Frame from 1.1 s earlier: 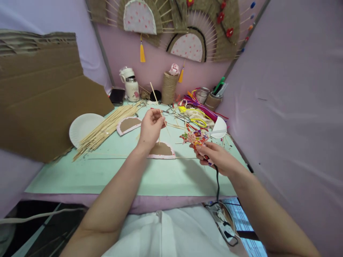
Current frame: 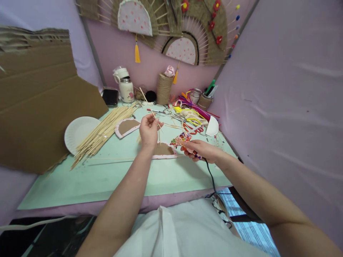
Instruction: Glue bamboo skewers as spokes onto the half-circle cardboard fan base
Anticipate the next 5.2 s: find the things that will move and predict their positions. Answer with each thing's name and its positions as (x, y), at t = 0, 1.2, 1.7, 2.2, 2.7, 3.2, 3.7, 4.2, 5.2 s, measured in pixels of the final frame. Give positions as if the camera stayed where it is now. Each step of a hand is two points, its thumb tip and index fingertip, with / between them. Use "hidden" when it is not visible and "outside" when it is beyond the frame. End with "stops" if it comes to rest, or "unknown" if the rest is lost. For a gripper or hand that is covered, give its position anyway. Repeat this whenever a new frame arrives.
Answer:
floral patterned glue gun: (183, 141) (181, 143) (180, 144) (180, 144) (180, 144) (181, 144) (183, 143) (183, 143) (199, 133)
bamboo skewer: (151, 109) (135, 108) (135, 108) (135, 108) (135, 109) (135, 108) (135, 108) stops
left hand: (159, 118)/(155, 116) (144, 115)/(140, 115) (144, 116)/(141, 115) (144, 116)/(141, 115) (145, 115)/(141, 115) (144, 116)/(141, 115) (145, 116)/(141, 115) (145, 115)/(142, 115) (148, 114)/(143, 115)
right hand: (179, 142)/(183, 151) (176, 144)/(185, 152) (175, 144)/(185, 152) (175, 143)/(185, 153) (174, 143)/(185, 153) (174, 143)/(186, 153) (175, 141)/(186, 152) (176, 141)/(188, 151) (194, 137)/(200, 142)

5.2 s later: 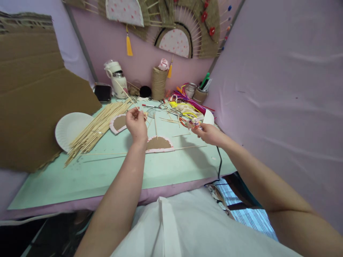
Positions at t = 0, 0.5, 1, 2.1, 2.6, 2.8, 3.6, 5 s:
floral patterned glue gun: (195, 126) (217, 143) hidden hidden hidden hidden hidden hidden
bamboo skewer: (132, 101) (154, 107) (171, 122) (174, 132) stops
left hand: (142, 107)/(138, 109) (160, 115)/(156, 112) (175, 130)/(170, 128) (161, 150)/(166, 150) stops
right hand: (190, 129)/(196, 134) (221, 148)/(222, 146) (177, 129)/(172, 126) (174, 130)/(174, 133) stops

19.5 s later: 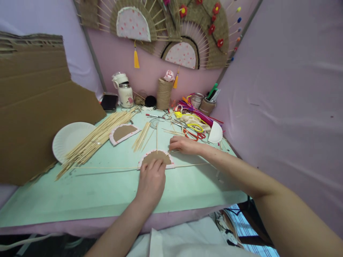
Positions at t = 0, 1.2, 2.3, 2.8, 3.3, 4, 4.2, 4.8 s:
bamboo skewer: (171, 151) (172, 150) (174, 148) stops
yellow utility knife: (178, 114) (178, 114) (178, 114) (178, 113) (175, 108) (202, 138) (191, 141) (186, 139)
left hand: (160, 169)/(166, 167) (176, 134)/(179, 132) (183, 136)/(183, 136) stops
right hand: (173, 149)/(171, 152) (174, 148)/(170, 153) (178, 146)/(172, 147) (176, 107)/(177, 104) (172, 106)/(177, 105) (202, 142)/(203, 136) (192, 145)/(194, 140) (187, 142)/(188, 138)

